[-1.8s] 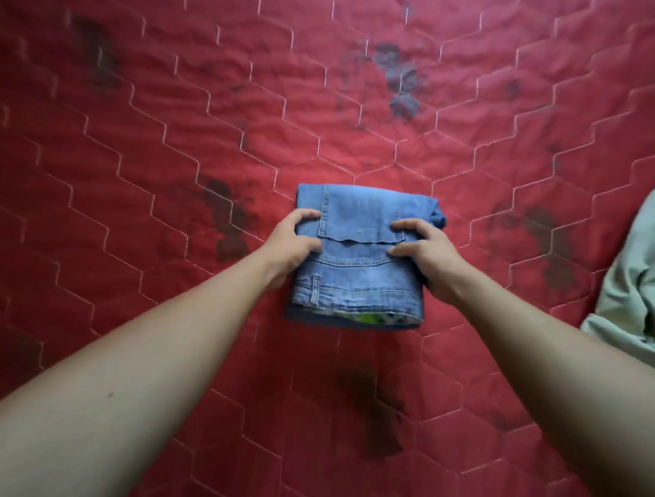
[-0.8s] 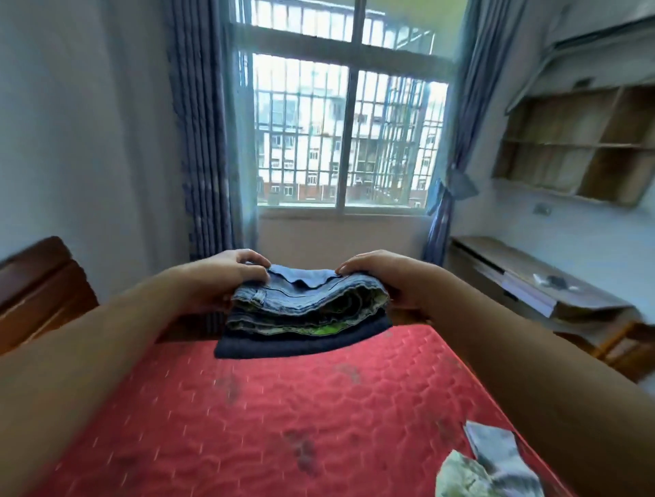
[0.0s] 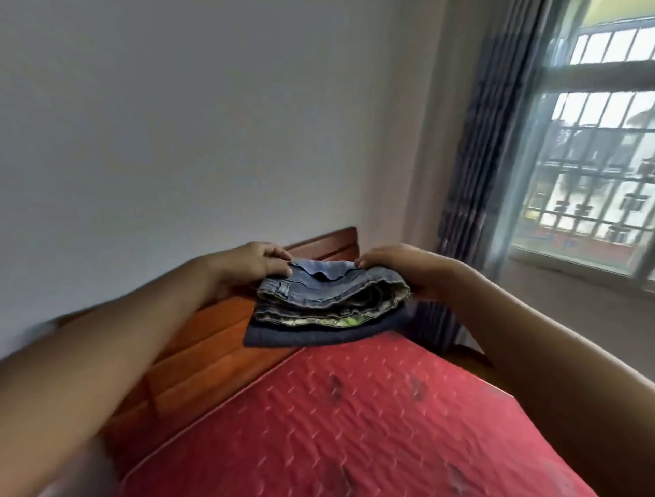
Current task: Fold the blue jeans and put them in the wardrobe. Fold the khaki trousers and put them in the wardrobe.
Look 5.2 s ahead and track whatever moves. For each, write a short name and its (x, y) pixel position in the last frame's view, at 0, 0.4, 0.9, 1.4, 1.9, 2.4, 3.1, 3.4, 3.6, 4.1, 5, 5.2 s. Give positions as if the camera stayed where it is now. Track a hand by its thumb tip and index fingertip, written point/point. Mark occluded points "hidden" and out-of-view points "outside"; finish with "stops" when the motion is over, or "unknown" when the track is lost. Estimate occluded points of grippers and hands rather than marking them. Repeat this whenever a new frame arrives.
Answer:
blue jeans: (327, 300) outside hidden hidden hidden hidden hidden hidden hidden hidden hidden hidden
left hand: (290, 276)/(294, 268) outside unknown
right hand: (359, 269)/(356, 279) outside unknown

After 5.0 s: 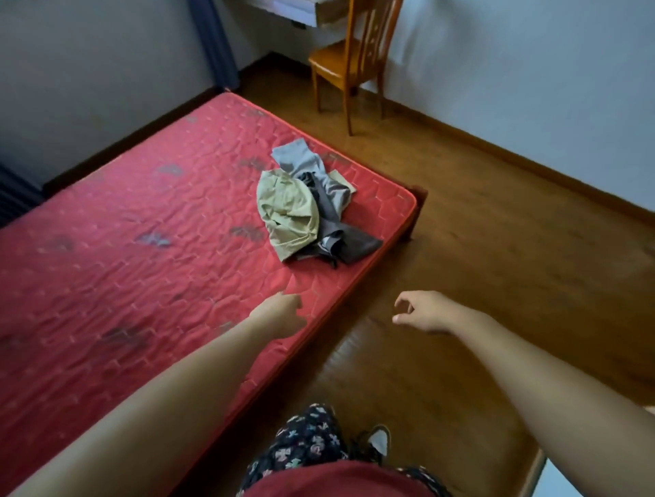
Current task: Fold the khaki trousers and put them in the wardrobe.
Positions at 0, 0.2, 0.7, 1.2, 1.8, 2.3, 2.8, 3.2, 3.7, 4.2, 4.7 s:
khaki trousers: (288, 211) (288, 211) (288, 211) (287, 205) (291, 213) (289, 181) (238, 122) (204, 72) (132, 74) (22, 71) (33, 64)
left hand: (305, 318)/(300, 307) (293, 298)/(289, 288) (281, 235)/(278, 235) (283, 209)/(277, 206) (286, 204)/(285, 198) (270, 149)/(270, 143) (173, 97)/(170, 74) (166, 143)/(143, 115) outside outside outside
right hand: (391, 319)/(396, 307) (366, 282)/(370, 273) (337, 217)/(340, 215) (301, 189)/(296, 189) (304, 194)/(305, 190) (291, 134)/(293, 130) (214, 53)/(221, 59) outside outside outside outside

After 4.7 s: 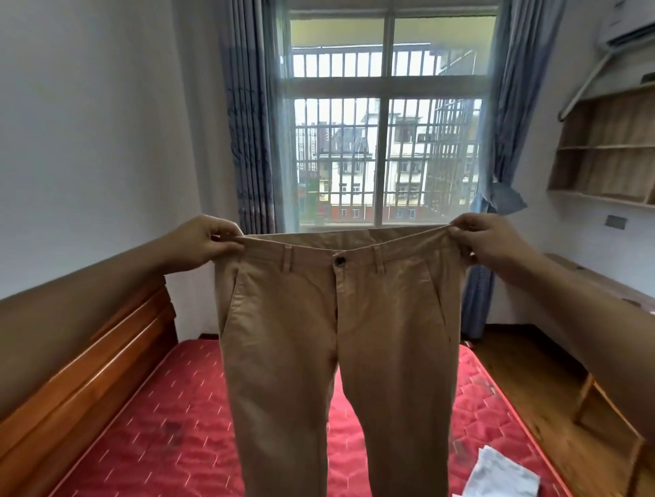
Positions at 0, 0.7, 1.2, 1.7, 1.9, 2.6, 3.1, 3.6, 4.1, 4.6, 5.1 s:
khaki trousers: (339, 354) (352, 370) (350, 407) (379, 416) (406, 387) (434, 386) (369, 401) (272, 385) (208, 352) (196, 346) (204, 350)
left hand: (244, 247)/(246, 251) (301, 253)/(295, 263) (379, 319)/(351, 280) (325, 290)/(346, 254) (324, 241)/(348, 226) (378, 247)/(369, 172) (339, 220)/(340, 227) (240, 217)/(233, 222) (149, 208)/(151, 215) (192, 228)/(192, 230) (233, 257)/(233, 236)
right hand: (448, 229)/(444, 235) (424, 262)/(413, 258) (370, 293)/(358, 288) (420, 315)/(447, 313) (431, 245)/(441, 219) (400, 253)/(405, 253) (403, 379)/(408, 395) (326, 359)/(324, 365) (287, 344)/(286, 333) (283, 294)/(286, 288) (252, 212)/(257, 216)

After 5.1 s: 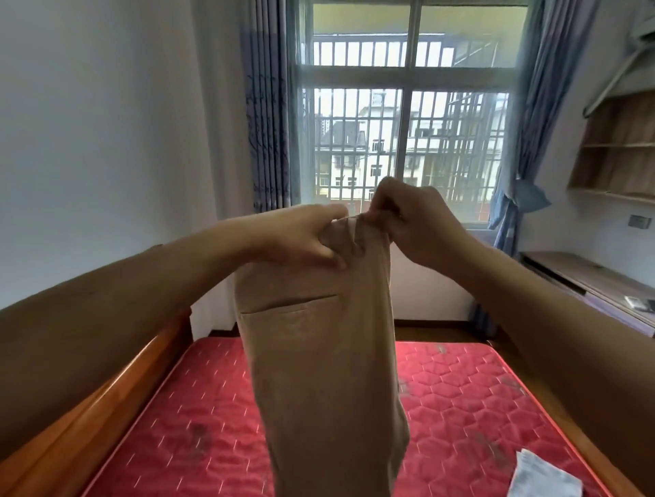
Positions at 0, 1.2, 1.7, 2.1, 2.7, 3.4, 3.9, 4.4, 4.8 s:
khaki trousers: (327, 374) (342, 355) (332, 348) (356, 351) (430, 301) (370, 496) outside outside outside
left hand: (347, 264)/(342, 239) (339, 205)/(344, 196) (329, 192)/(338, 181) (272, 233)/(286, 213) (348, 170)/(366, 180) (331, 445)/(339, 438) (334, 476)/(329, 465) outside outside
right hand: (370, 212)/(377, 216) (377, 346)/(374, 335) (355, 262)/(352, 249) (378, 232)/(375, 223) (499, 232)/(470, 226) (406, 450)/(400, 447) (386, 496)/(393, 490) outside outside

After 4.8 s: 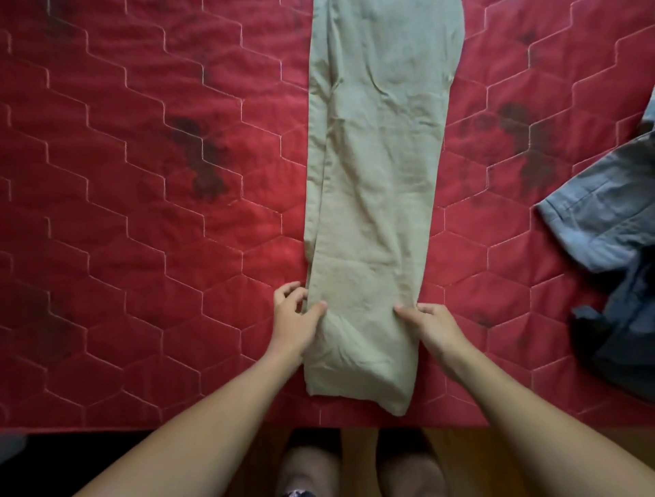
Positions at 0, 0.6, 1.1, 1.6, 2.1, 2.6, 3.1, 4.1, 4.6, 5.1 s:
khaki trousers: (376, 174) (374, 205) (368, 224) (374, 195) (370, 162) (374, 129) (375, 110) (366, 181) (361, 221) (369, 201)
left hand: (322, 303)/(319, 301) (333, 326)/(333, 329) (326, 356)/(329, 361) (339, 223)/(333, 224) (336, 160)/(334, 165) (337, 85)/(340, 90) (337, 59)/(338, 60) (318, 279)/(325, 274) (290, 345)/(316, 324) (302, 282)/(309, 276)
right hand: (392, 307)/(390, 322) (394, 347)/(390, 355) (393, 374)/(388, 376) (399, 253)/(396, 249) (402, 182)/(396, 179) (415, 107)/(408, 105) (420, 90)/(410, 93) (389, 289)/(383, 296) (408, 363)/(385, 336) (433, 295)/(415, 300)

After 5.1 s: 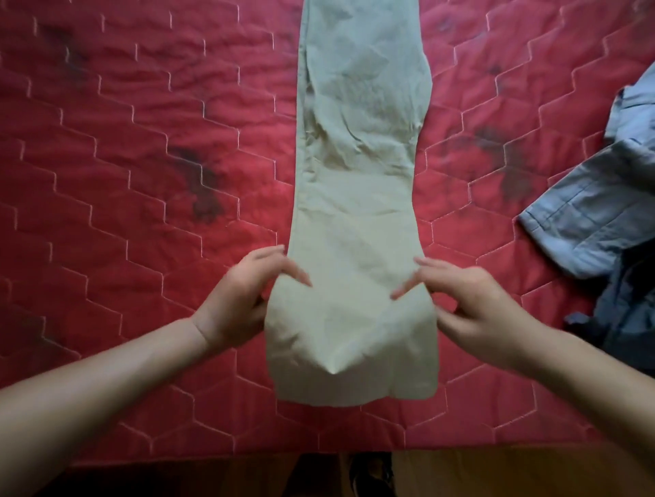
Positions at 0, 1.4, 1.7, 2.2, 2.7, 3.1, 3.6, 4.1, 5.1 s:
khaki trousers: (355, 210) (360, 229) (358, 205) (358, 204) (357, 196) stops
left hand: (295, 289)/(302, 284) (327, 234)/(331, 224) (312, 166)/(304, 152) (322, 158)/(314, 157) (312, 152)/(295, 138) (345, 154)/(343, 131) (351, 105)/(347, 79) (348, 208)/(350, 174) (351, 256)/(344, 220)
right hand: (421, 297)/(404, 303) (389, 237)/(384, 234) (383, 156)/(390, 148) (382, 156)/(388, 154) (386, 148)/(393, 127) (362, 167)/(368, 138) (357, 120)/(367, 89) (358, 216)/(365, 178) (430, 199)/(438, 189)

